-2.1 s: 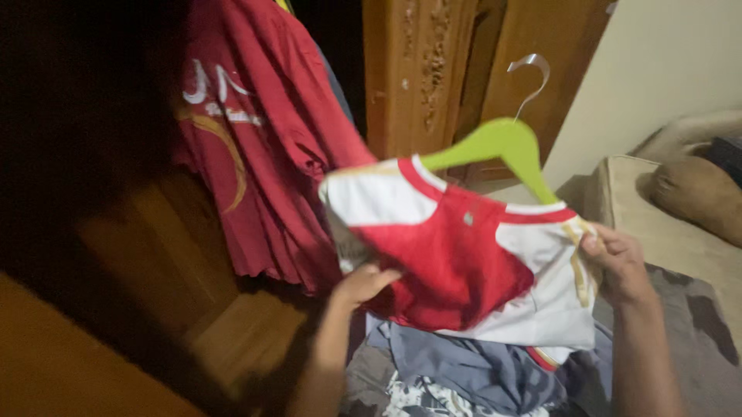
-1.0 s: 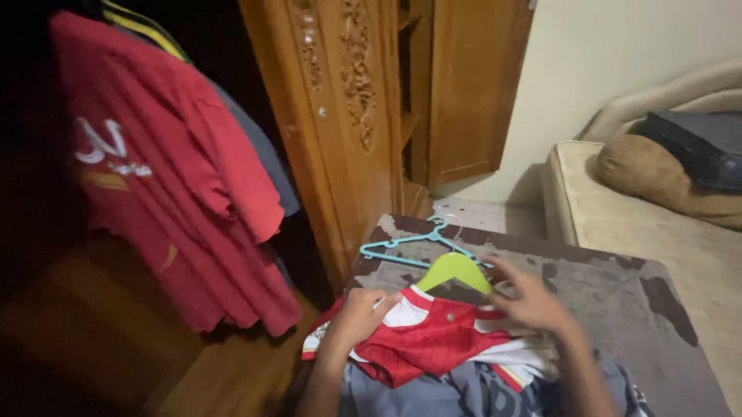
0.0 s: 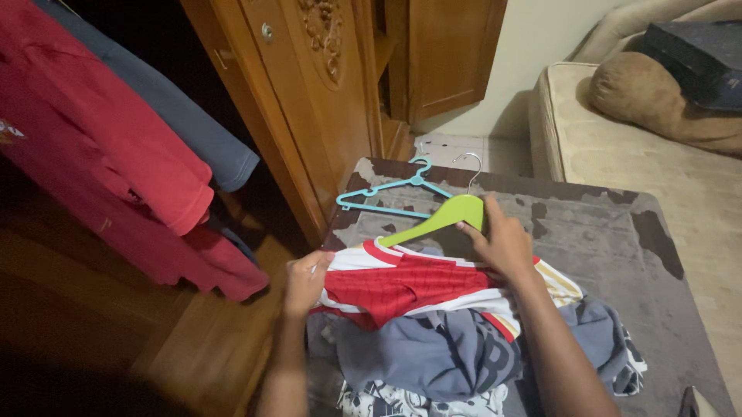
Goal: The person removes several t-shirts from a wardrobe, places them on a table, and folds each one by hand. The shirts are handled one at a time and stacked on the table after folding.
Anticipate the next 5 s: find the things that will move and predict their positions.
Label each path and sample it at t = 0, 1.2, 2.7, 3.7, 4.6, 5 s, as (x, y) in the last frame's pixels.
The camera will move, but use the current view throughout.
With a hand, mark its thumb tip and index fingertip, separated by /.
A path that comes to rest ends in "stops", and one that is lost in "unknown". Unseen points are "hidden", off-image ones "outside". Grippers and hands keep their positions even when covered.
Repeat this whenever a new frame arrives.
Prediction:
red and white jersey: (417, 290) (407, 284) (402, 286) (397, 287) (408, 295) (408, 299)
left hand: (330, 254)/(329, 256) (340, 252)/(340, 247) (335, 259)/(334, 245) (320, 252)/(326, 269) (339, 276)/(339, 286) (333, 290)/(345, 294)

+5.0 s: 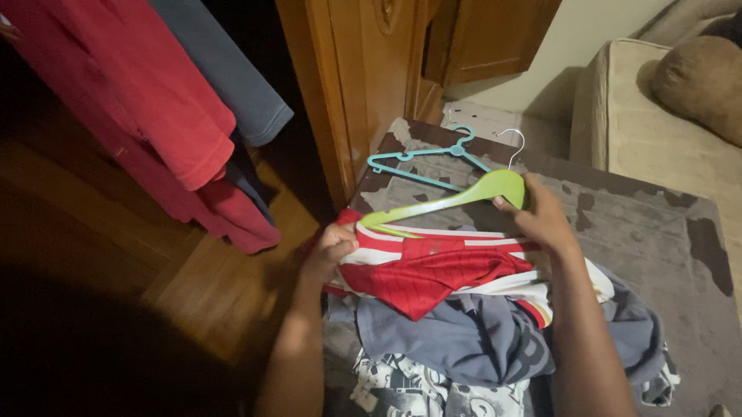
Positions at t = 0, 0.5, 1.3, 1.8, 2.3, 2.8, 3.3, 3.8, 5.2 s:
red and white jersey: (438, 269) (433, 267) (448, 251) (448, 251) (448, 251) (448, 251) (448, 251) (433, 255) (293, 288)
lime green hanger: (496, 185) (471, 179) (379, 135) (460, 138) (468, 136) (466, 139) (456, 160) stops
left hand: (351, 249)/(362, 255) (360, 225)/(365, 211) (254, 189)/(253, 179) (361, 174)/(353, 158) (376, 163)/(365, 149) (380, 173)/(375, 152) (394, 199)/(381, 172) (403, 256)/(398, 227) (97, 127)/(98, 120)
right hand: (496, 200)/(510, 187) (471, 196)/(493, 177) (474, 232)/(477, 188) (556, 199)/(562, 180) (549, 201)/(555, 184) (539, 202)/(546, 184) (530, 212)/(539, 204) (487, 270)/(484, 236) (238, 106)/(231, 56)

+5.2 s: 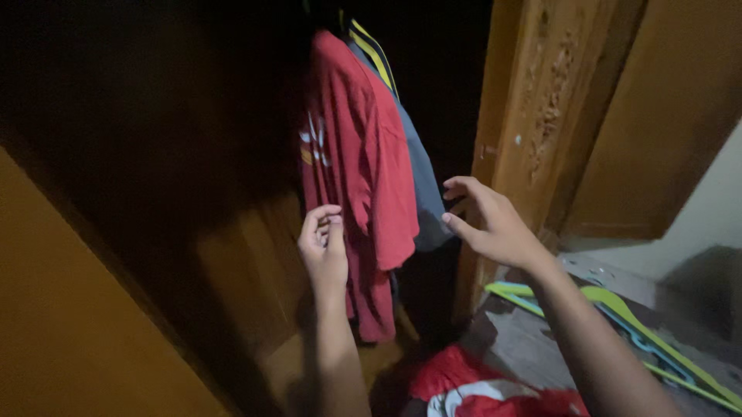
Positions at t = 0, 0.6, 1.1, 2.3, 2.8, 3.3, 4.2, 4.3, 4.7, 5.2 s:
red printed t-shirt: (359, 180) (359, 180) (352, 179) (386, 127) (583, 242) (592, 379) (596, 395) (593, 395) (581, 390) (583, 392)
black hanger: hidden (280, 14) (297, 23) outside outside (639, 304) (674, 334) (669, 332) (680, 333) (654, 335)
left hand: (337, 215)/(338, 210) (314, 196)/(315, 187) (308, 196)/(312, 189) (320, 212)/(284, 215) (550, 345)/(548, 294) (553, 296)/(538, 272) (567, 338)/(551, 346) (561, 337)/(544, 344) (540, 327)/(518, 343) (533, 334)/(514, 346)
right hand: (446, 219)/(448, 184) (366, 159)/(375, 108) (358, 124)/(385, 87) (494, 93)/(487, 77) outside outside (671, 350)/(704, 319) (667, 348)/(704, 317) (682, 350)/(706, 308) (714, 371)/(722, 360)

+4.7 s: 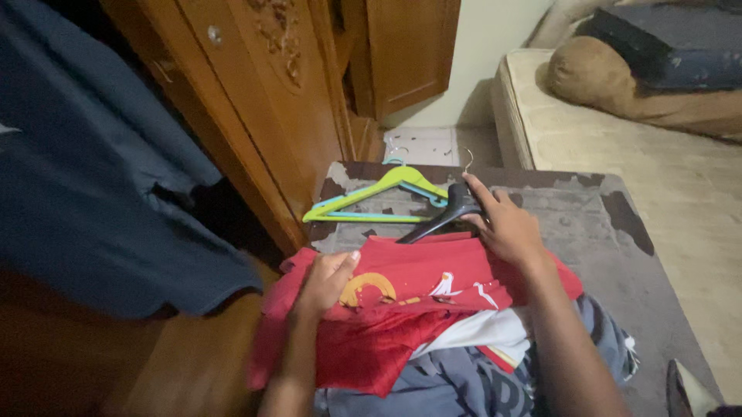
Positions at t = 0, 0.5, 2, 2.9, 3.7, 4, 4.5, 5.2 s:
red printed t-shirt: (417, 278) (420, 280) (407, 281) (422, 282) (434, 280) (428, 280) (437, 287) (429, 271)
black hanger: (461, 202) (447, 210) (344, 208) (331, 219) (301, 239) (293, 241) (305, 244) (260, 260)
left hand: (354, 253)/(344, 275) (354, 260)/(344, 279) (337, 242)/(319, 234) (354, 238)/(304, 196) (417, 262)/(399, 235) (407, 262)/(388, 236) (422, 265)/(402, 242) (406, 257)/(379, 236)
right hand: (463, 218)/(470, 173) (488, 223)/(495, 208) (494, 256)/(492, 259) (518, 253)/(487, 237) (488, 237)/(477, 249) (488, 247)/(473, 254) (476, 262)/(462, 251) (496, 243)/(491, 249)

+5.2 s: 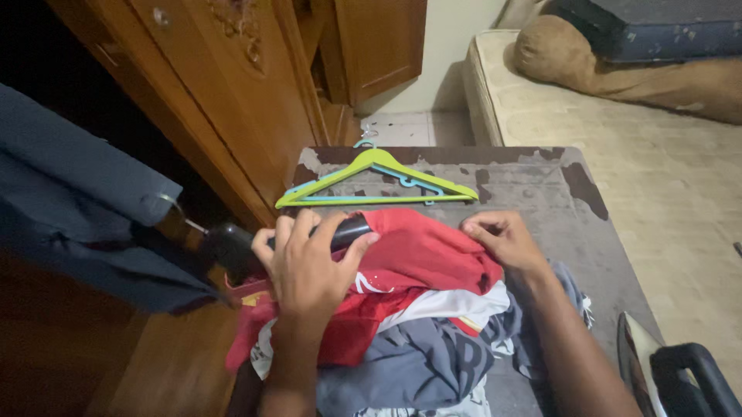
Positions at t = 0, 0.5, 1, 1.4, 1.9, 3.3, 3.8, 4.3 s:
red printed t-shirt: (400, 255) (401, 266) (399, 267) (396, 268) (317, 282) (299, 286) (348, 276) (364, 269)
black hanger: (232, 249) (243, 250) (232, 249) (235, 243) (253, 257) (240, 256) (277, 226) (394, 142)
left hand: (374, 239)/(348, 220) (400, 246)/(374, 227) (389, 243)/(365, 226) (388, 252)/(366, 234) (402, 258)/(386, 244) (408, 265)/(386, 249) (282, 235)/(275, 230) (276, 271)/(275, 265)
right hand: (463, 227)/(460, 232) (427, 231)/(419, 230) (435, 228)/(431, 238) (435, 251)/(434, 256) (426, 262)/(428, 264) (421, 279)/(405, 245) (431, 257)/(423, 238) (522, 207)/(508, 199)

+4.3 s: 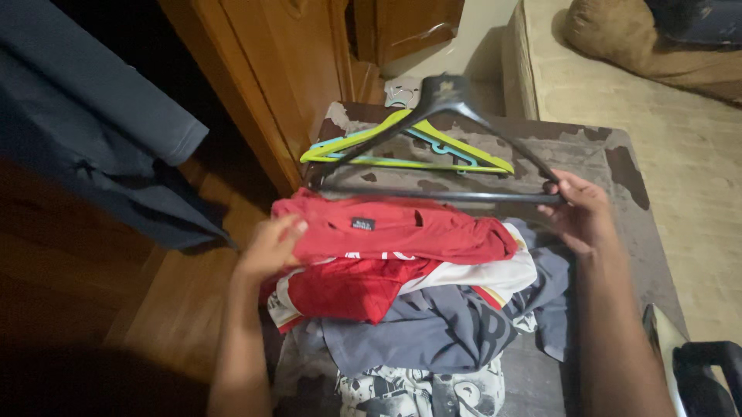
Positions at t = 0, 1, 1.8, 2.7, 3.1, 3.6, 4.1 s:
red printed t-shirt: (388, 234) (396, 237) (396, 237) (359, 241) (342, 273) (333, 293) (333, 293)
black hanger: (444, 97) (413, 103) (414, 100) (388, 138) stops
left hand: (301, 228)/(300, 222) (354, 168)/(359, 149) (357, 175)/(343, 135) (317, 241)/(306, 223) (311, 273)/(295, 251) (181, 200)/(155, 178) outside
right hand: (565, 183)/(550, 173) (507, 156)/(496, 163) (475, 179)/(495, 141) (413, 262)/(412, 213) (417, 284)/(405, 244) (316, 181)/(308, 159) (72, 54)/outside

